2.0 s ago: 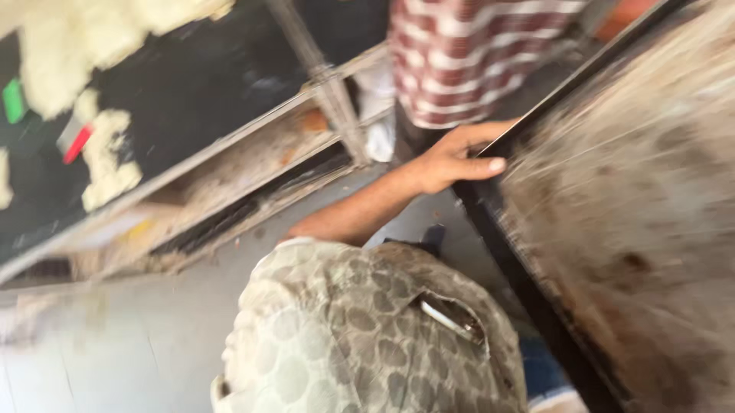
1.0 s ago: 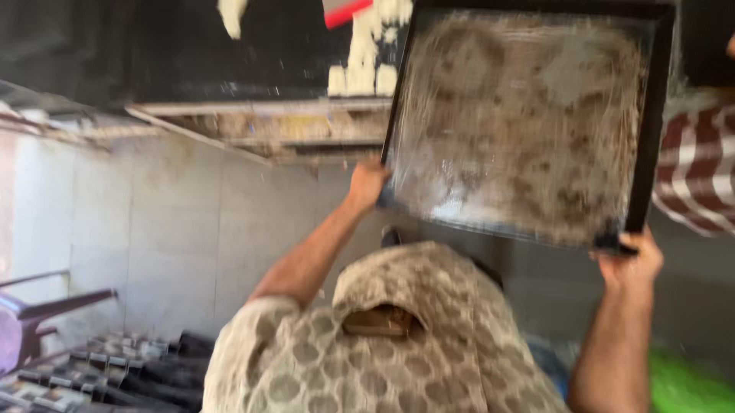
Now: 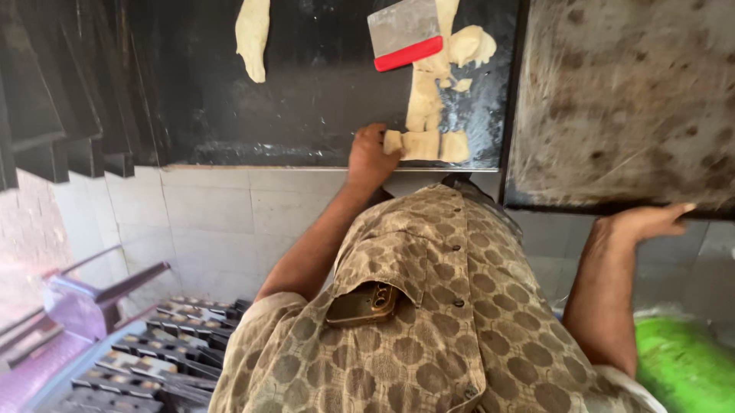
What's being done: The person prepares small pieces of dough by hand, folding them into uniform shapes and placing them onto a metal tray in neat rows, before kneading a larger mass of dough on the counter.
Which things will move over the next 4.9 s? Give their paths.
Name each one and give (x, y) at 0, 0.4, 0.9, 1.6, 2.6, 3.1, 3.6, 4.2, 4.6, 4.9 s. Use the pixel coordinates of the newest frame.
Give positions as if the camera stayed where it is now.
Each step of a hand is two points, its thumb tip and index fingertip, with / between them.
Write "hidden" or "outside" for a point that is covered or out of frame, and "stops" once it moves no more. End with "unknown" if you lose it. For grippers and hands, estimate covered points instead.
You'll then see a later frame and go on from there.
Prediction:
small dough piece: (393, 143) (376, 133) (340, 138) (349, 124) (381, 124) (362, 117) (392, 116) (372, 118) (390, 136) (388, 120)
irregular dough scrap: (472, 46) (472, 46) (466, 50) (492, 71) (472, 59) stops
left hand: (401, 152)/(385, 130) (373, 141)/(368, 126) (333, 136)/(331, 126) (345, 119)/(344, 109) (379, 125)/(371, 116) (366, 115)/(363, 102) (398, 126)/(405, 108) (386, 122)/(389, 101) (393, 132)/(386, 131) (397, 126)/(399, 118)
right hand: (705, 204)/(696, 212) (506, 160)/(508, 151) (471, 66)/(464, 57) (500, 53)/(511, 37) (466, 79)/(464, 79) (396, 127)/(396, 112) (400, 125)/(410, 114) (401, 127)/(398, 114) (394, 164)/(399, 162) (471, 130)/(456, 127)

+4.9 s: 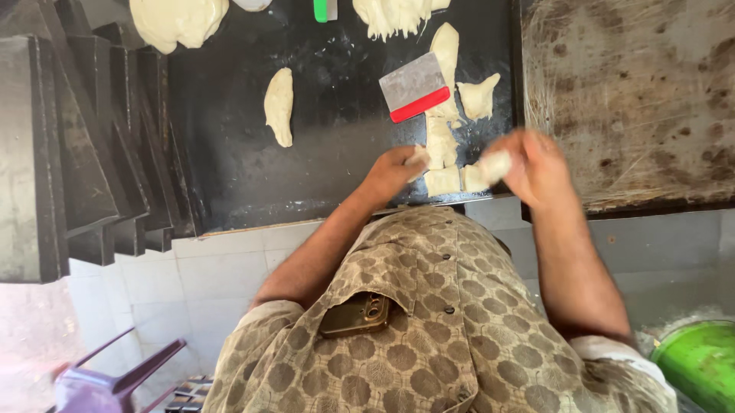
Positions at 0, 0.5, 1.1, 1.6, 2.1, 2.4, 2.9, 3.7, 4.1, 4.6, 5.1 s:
small dough piece: (418, 159) (434, 165) (433, 160) outside outside outside (552, 15) stops
small dough piece: (442, 180) (442, 180) (442, 180) (442, 180) (442, 180) (450, 186) (440, 174) (423, 167) (456, 175) (510, 154) (450, 166)
left hand: (424, 164)/(423, 158) (432, 169)/(431, 146) (421, 162)/(429, 151) (368, 176)/(368, 168) (375, 170)/(377, 162) (405, 169)/(407, 163) (429, 183)/(434, 162) (429, 171)/(429, 150) (437, 180)/(441, 168) (450, 160)/(458, 165) (443, 177)/(443, 153)
right hand: (503, 156)/(487, 156) (448, 162)/(451, 158) (432, 165)/(437, 144) outside (470, 152)/(473, 153) (449, 192)/(461, 183) (452, 166)/(455, 158) (444, 170)/(438, 157) (444, 178)/(450, 173) (540, 131)/(522, 139) (471, 168)/(472, 162)

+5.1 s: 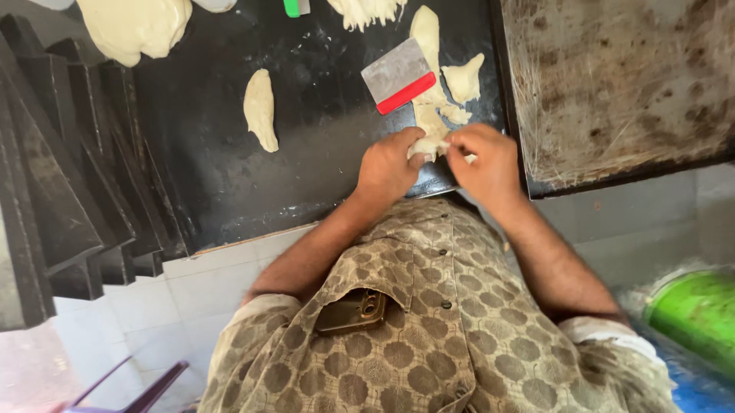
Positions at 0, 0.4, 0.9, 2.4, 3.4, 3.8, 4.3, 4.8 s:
small dough piece: (428, 147) (429, 153) (532, 39) (525, 6) stops
small dough piece: (465, 159) (465, 159) (465, 159) (440, 143) (442, 135) (538, 68) (529, 37) (529, 37)
left hand: (423, 160)/(420, 135) (421, 151)/(427, 137) (406, 133)/(410, 121) (435, 144)/(438, 129) (429, 149)/(438, 130) (418, 136)/(420, 122) (386, 152)/(386, 143) (363, 158)/(364, 153)
right hand: (450, 147)/(450, 140) (431, 171)/(427, 160) (535, 49)/(561, 18) (445, 165)/(447, 143) (442, 150)/(447, 141) (537, 78)/(564, 52) (558, 17)/(555, 17) (423, 65)/(422, 55)

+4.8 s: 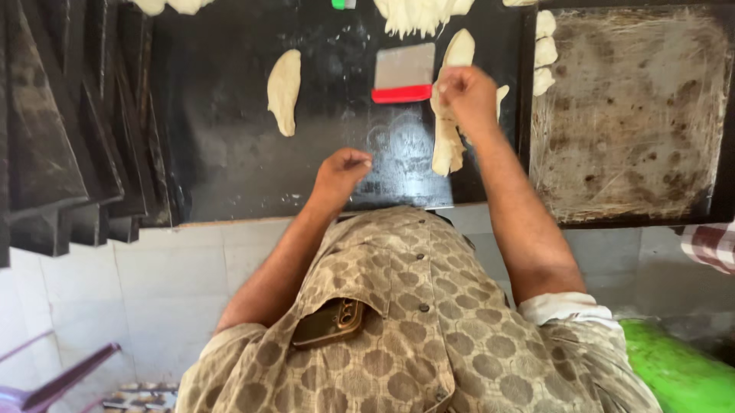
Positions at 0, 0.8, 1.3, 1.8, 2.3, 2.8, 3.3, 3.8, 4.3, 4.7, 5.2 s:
red-handled dough scraper: (403, 73) (403, 73) (403, 73) (403, 73) (403, 73) (403, 73) (403, 73) (403, 73) (379, 59) (280, 179) (332, 187)
long dough strip: (449, 109) (448, 109) (504, 140) (421, 177) (426, 172) (418, 180) (408, 178) stops
left hand: (369, 162)/(369, 157) (456, 143)/(425, 124) (434, 166)/(437, 161) (385, 190)/(373, 198) (367, 189)/(357, 186) (323, 203)/(318, 173) (298, 178)/(282, 192) (236, 184)/(229, 193) (216, 218)/(218, 227) (231, 196)/(230, 198) (239, 190)/(236, 190)
right hand: (442, 85)/(443, 75) (448, 84)/(464, 69) (578, 151)/(600, 107) (489, 197)/(489, 178) (443, 202)/(431, 180) (387, 217)/(375, 194) (340, 215)/(324, 191) (281, 223)/(256, 206) (370, 96)/(358, 40) (284, 168)/(280, 144) (334, 172)/(341, 151)

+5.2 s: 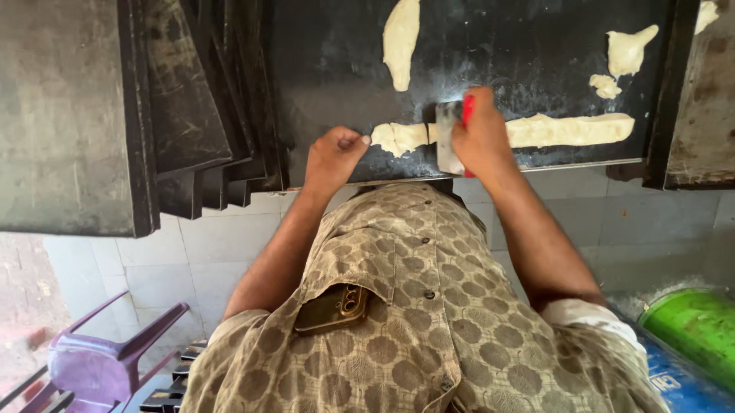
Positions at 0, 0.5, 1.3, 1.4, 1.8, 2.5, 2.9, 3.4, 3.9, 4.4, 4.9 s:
red-handled dough scraper: (455, 137) (514, 134) (623, 120) (644, 115) (647, 73) (541, 31) stops
small dough piece: hidden hidden (438, 118) (438, 118) (456, 113) (377, 108) (516, 111) (563, 112) (564, 83) (609, 98) (629, 97)
tiny dough scrap: (604, 86) (604, 86) (604, 86) (604, 86) (607, 83) (611, 77) (605, 82) (597, 90) (589, 98) (602, 101) hidden
left hand: (365, 140)/(357, 141) (402, 134)/(391, 136) (482, 120)/(467, 127) (489, 117)/(476, 122) (465, 111)/(447, 109) (382, 105)/(371, 105) (506, 118)/(509, 90) (564, 113)/(559, 97) (565, 96)/(556, 64) (618, 112)/(606, 89) (624, 114)/(633, 89)
right hand: (460, 120)/(470, 95) (528, 113)/(535, 89) (648, 90)/(654, 77) (678, 86)/(687, 71) (690, 46)/(708, 33) (623, 84)/(622, 70) (658, 58)/(673, 41) (635, 63)/(634, 64) (636, 93)/(624, 78) (629, 96)/(624, 86) (646, 101)/(671, 58)

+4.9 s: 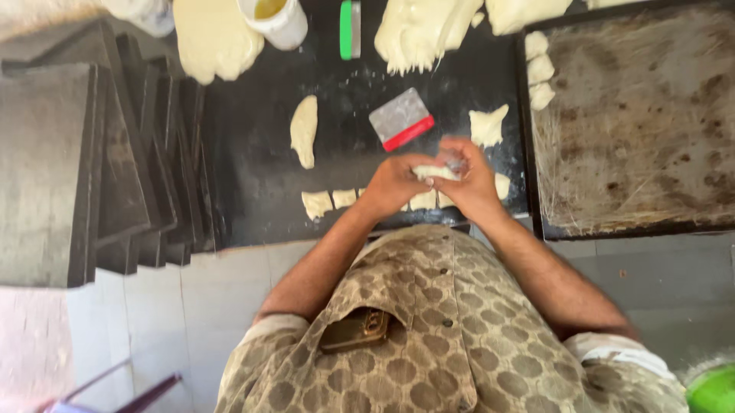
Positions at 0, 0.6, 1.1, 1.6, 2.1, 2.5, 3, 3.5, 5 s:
irregular dough scrap: (487, 125) (487, 125) (487, 125) (487, 125) (487, 125) (487, 125) (487, 125) (498, 127) (517, 126)
small dough piece: (435, 172) (418, 163) (455, 168) (556, 162) (598, 112) (556, 123) stops
small dough piece: (316, 204) (316, 204) (316, 204) (340, 207) (391, 194) (407, 199) (415, 190) (420, 196) (463, 177)
left hand: (429, 186)/(436, 166) (415, 170)/(425, 159) (400, 176)/(397, 167) (340, 217)/(331, 208) (390, 201)/(389, 184) (405, 204)/(403, 186) (414, 191)/(413, 177) (414, 195)/(413, 185) (456, 184)/(465, 166)
right hand: (430, 176)/(440, 143) (410, 189)/(408, 171) (447, 180)/(452, 150) (547, 165)/(564, 152) (617, 105)/(620, 100) (561, 135)/(560, 144) (456, 173)/(459, 165) (498, 141)/(500, 136) (469, 187)/(479, 165)

